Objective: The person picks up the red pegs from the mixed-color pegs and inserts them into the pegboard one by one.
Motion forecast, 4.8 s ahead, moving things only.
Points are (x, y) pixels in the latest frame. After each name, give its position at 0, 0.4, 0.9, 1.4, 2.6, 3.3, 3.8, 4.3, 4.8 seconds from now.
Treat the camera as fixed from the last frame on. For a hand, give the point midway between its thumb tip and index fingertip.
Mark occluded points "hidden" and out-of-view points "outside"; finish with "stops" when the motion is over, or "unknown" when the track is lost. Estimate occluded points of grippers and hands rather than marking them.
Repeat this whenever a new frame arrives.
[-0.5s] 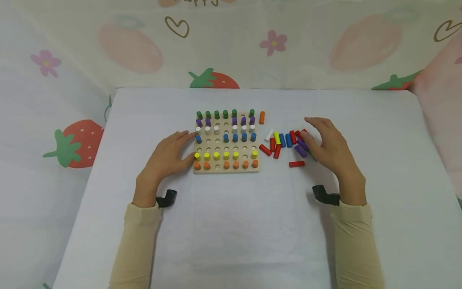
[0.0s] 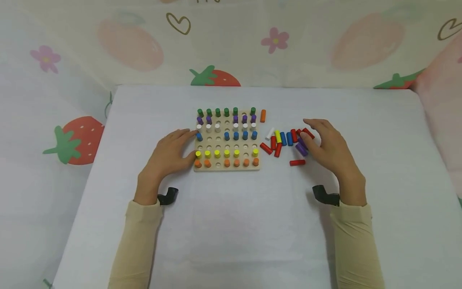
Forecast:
red wooden peg: (294, 136) (294, 136) (294, 136) (294, 136) (295, 135) (292, 134) (295, 133) (278, 137) (259, 137)
right hand: (295, 131) (294, 132) (293, 132) (293, 133) (292, 141) (291, 140) (289, 134) (273, 136) (254, 138)

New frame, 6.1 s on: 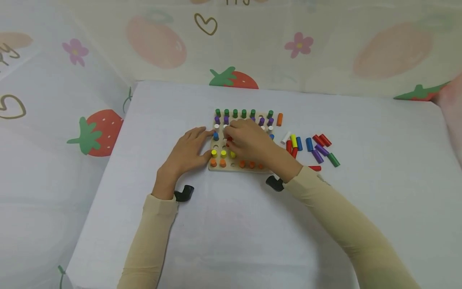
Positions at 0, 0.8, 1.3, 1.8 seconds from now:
red wooden peg: (229, 140) (215, 142) stops
right hand: (225, 142) (210, 142) (210, 143) (224, 146)

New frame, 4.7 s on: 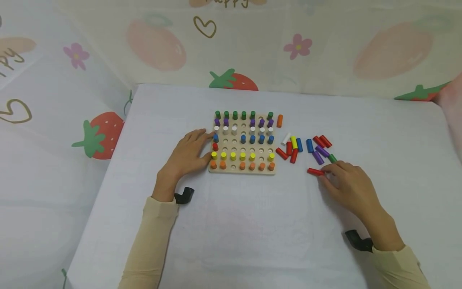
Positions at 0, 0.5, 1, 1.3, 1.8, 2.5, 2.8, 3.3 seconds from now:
red wooden peg: (315, 172) (312, 171) (308, 170) (300, 166) (283, 156) (263, 146) (253, 145) (237, 145)
right hand: (313, 174) (307, 171) (301, 170) (293, 167) (276, 157) (257, 147) (246, 145) (232, 146)

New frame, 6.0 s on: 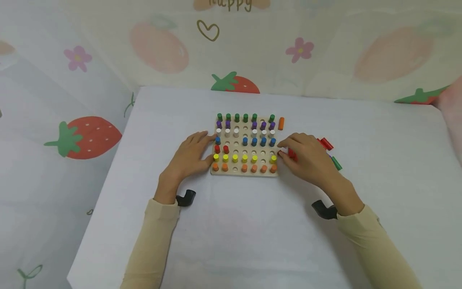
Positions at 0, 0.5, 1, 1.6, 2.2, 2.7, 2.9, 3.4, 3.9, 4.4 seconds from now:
red wooden peg: hidden (295, 161) (300, 162) (302, 166) (303, 166) (300, 165) (300, 165) (291, 157) (270, 150) (254, 148)
right hand: (273, 151) (288, 159) (296, 163) (301, 168) (300, 167) (293, 167) (292, 166) (285, 159) (265, 152) (250, 149)

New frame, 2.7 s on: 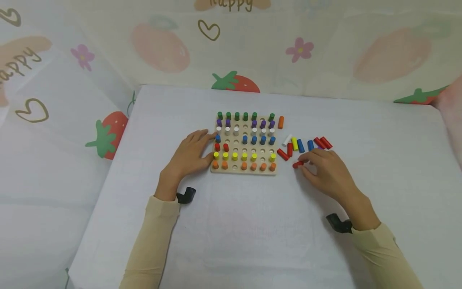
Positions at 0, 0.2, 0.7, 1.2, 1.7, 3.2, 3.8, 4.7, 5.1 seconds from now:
red wooden peg: (299, 164) (299, 163) (290, 155) (269, 149) (254, 147) (235, 148) stops
right hand: (292, 165) (291, 164) (284, 158) (264, 150) (249, 148) (242, 149) (266, 149) (278, 159) (279, 161)

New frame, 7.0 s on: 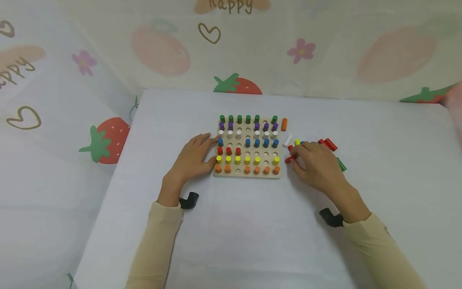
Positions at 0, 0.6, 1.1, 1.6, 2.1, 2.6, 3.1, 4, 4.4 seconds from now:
red wooden peg: (291, 159) (284, 153) (275, 151) (264, 150) (252, 149) (248, 149) stops
right hand: (285, 159) (277, 155) (269, 153) (259, 152) (248, 151) (243, 151) (242, 152) (261, 153) (274, 151)

